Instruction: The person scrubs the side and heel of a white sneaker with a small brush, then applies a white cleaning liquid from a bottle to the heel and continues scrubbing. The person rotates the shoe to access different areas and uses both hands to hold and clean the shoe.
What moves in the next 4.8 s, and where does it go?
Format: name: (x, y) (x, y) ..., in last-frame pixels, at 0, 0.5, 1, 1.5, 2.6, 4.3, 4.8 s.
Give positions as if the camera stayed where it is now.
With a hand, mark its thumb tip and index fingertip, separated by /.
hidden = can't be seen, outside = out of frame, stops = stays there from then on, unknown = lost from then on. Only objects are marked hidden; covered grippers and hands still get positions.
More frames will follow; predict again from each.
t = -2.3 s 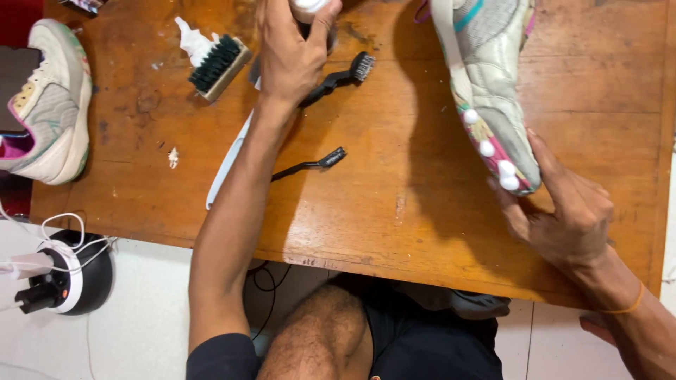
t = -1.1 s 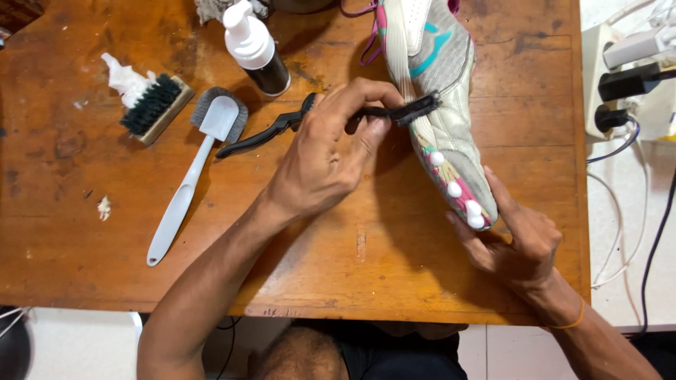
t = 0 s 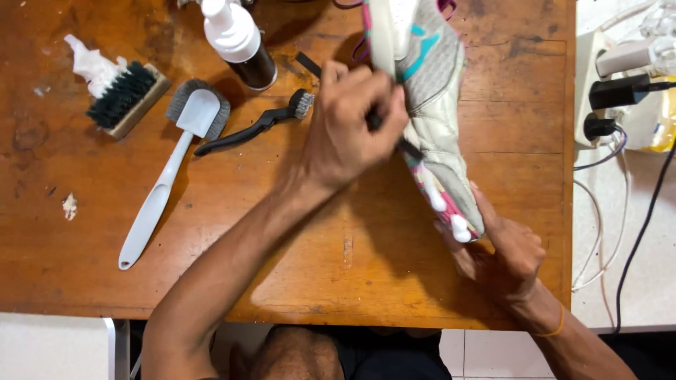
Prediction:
thin black detail brush: (362, 110) (362, 137) (275, 179) (283, 182) stops
black curved-handle brush with pale bristles: (259, 126) (259, 126) (259, 126) (327, 110) (375, 140) hidden hidden
left hand: (417, 114)/(401, 136) (401, 115)/(378, 142) (319, 151)/(300, 142) (323, 122)/(321, 108) (401, 134)/(391, 156) unknown
right hand: (443, 220)/(477, 191) (444, 216)/(483, 187) (443, 219)/(487, 186) (445, 219)/(488, 182) (439, 218)/(480, 185) (438, 222)/(479, 185) (438, 218)/(480, 179)

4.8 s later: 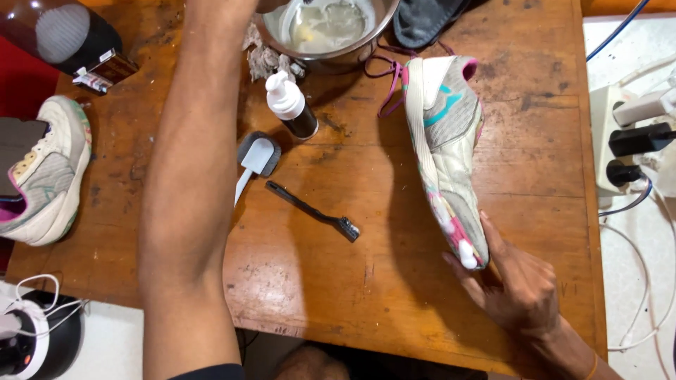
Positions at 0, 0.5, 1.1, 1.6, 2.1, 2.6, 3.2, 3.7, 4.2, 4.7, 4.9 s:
black curved-handle brush with pale bristles: hidden hidden (265, 42) (261, 43) (257, 43) hidden hidden (369, 141) (395, 185) (391, 196) (390, 195)

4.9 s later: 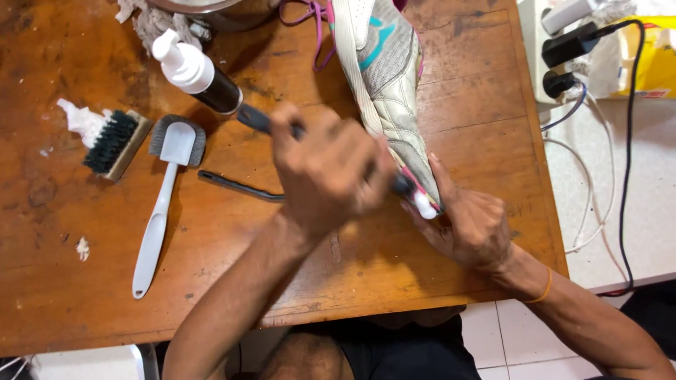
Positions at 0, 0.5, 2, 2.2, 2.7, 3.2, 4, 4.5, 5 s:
black curved-handle brush with pale bristles: (327, 150) (320, 152) (293, 128) (323, 157) (313, 153) (323, 158) (319, 142) (335, 158) (329, 156)
left hand: (375, 124)/(357, 153) (378, 135)/(360, 160) (354, 129)/(348, 160) (373, 135)/(359, 168) (367, 132)/(355, 162) (373, 135)/(360, 168) (356, 118)/(347, 150) (367, 129)/(359, 161) (372, 133)/(361, 160)

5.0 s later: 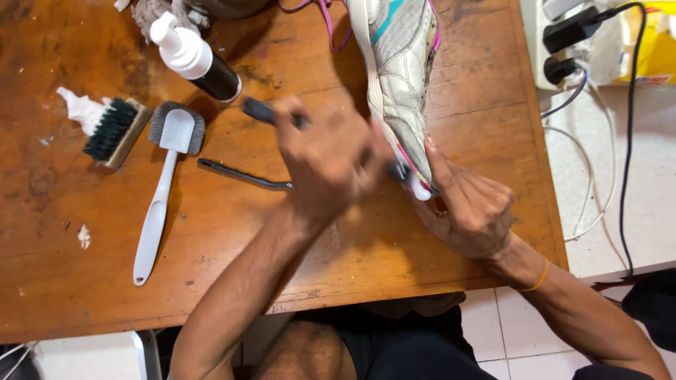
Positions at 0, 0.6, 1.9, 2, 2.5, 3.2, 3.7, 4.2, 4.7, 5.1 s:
black curved-handle brush with pale bristles: (327, 138) (335, 145) (331, 146) (318, 124) (340, 147) (292, 90) (318, 101) (303, 107) (330, 147) (312, 113)
left hand: (371, 115)/(360, 144) (373, 118)/(365, 151) (378, 117)/(368, 145) (372, 106)/(360, 137) (377, 117)/(366, 147) (339, 78)/(336, 109) (353, 79)/(345, 111) (366, 99)/(349, 128) (378, 123)/(365, 157) (367, 98)/(358, 132)

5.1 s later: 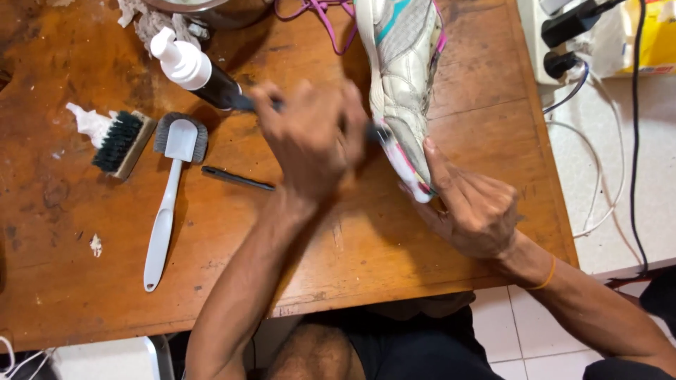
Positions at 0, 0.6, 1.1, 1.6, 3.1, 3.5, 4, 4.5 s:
black curved-handle brush with pale bristles: (306, 116) (302, 107) (290, 106) (316, 128) (325, 149) (322, 148) (302, 117) (299, 113)
left hand: (361, 100)/(353, 134) (353, 99)/(348, 132) (334, 79)/(330, 112) (361, 104)/(351, 135) (371, 125)/(359, 156) (379, 130)/(367, 161) (353, 106)/(347, 136) (350, 95)/(346, 123)
right hand: (411, 177)/(427, 144) (410, 175)/(428, 143) (410, 175)/(431, 143) (412, 177)/(428, 143) (418, 187)/(422, 152) (422, 186)/(422, 150) (417, 186)/(421, 152) (405, 178)/(425, 151)

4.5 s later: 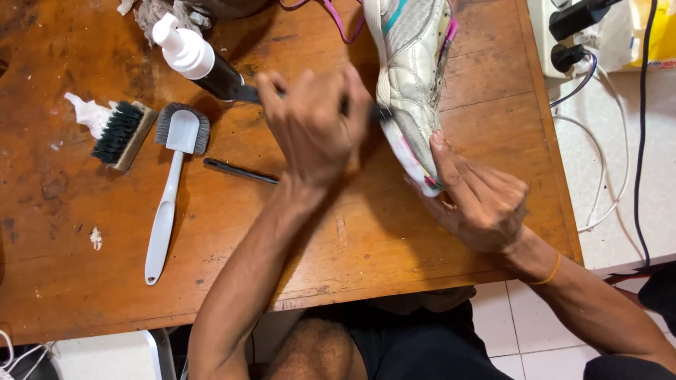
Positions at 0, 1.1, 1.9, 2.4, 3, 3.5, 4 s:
white sneaker with teal logo and pink trim: (411, 68) (417, 62) (414, 64) (418, 68) (391, 74) (363, 92) (353, 92)
black curved-handle brush with pale bristles: (308, 102) (323, 120) (339, 137) (332, 132) (248, 138) (202, 179) (194, 168)
left hand: (361, 83)/(355, 113) (373, 104)/(366, 130) (377, 104)/(369, 139) (377, 106)/(369, 137) (266, 96)/(270, 148) (249, 157)/(263, 185) (255, 151)/(271, 174)
right hand: (413, 171)/(436, 142) (422, 167)/(439, 134) (421, 165)/(441, 137) (427, 166)/(443, 138) (409, 146)/(438, 119) (350, 165)/(368, 141) (325, 165)/(340, 149)

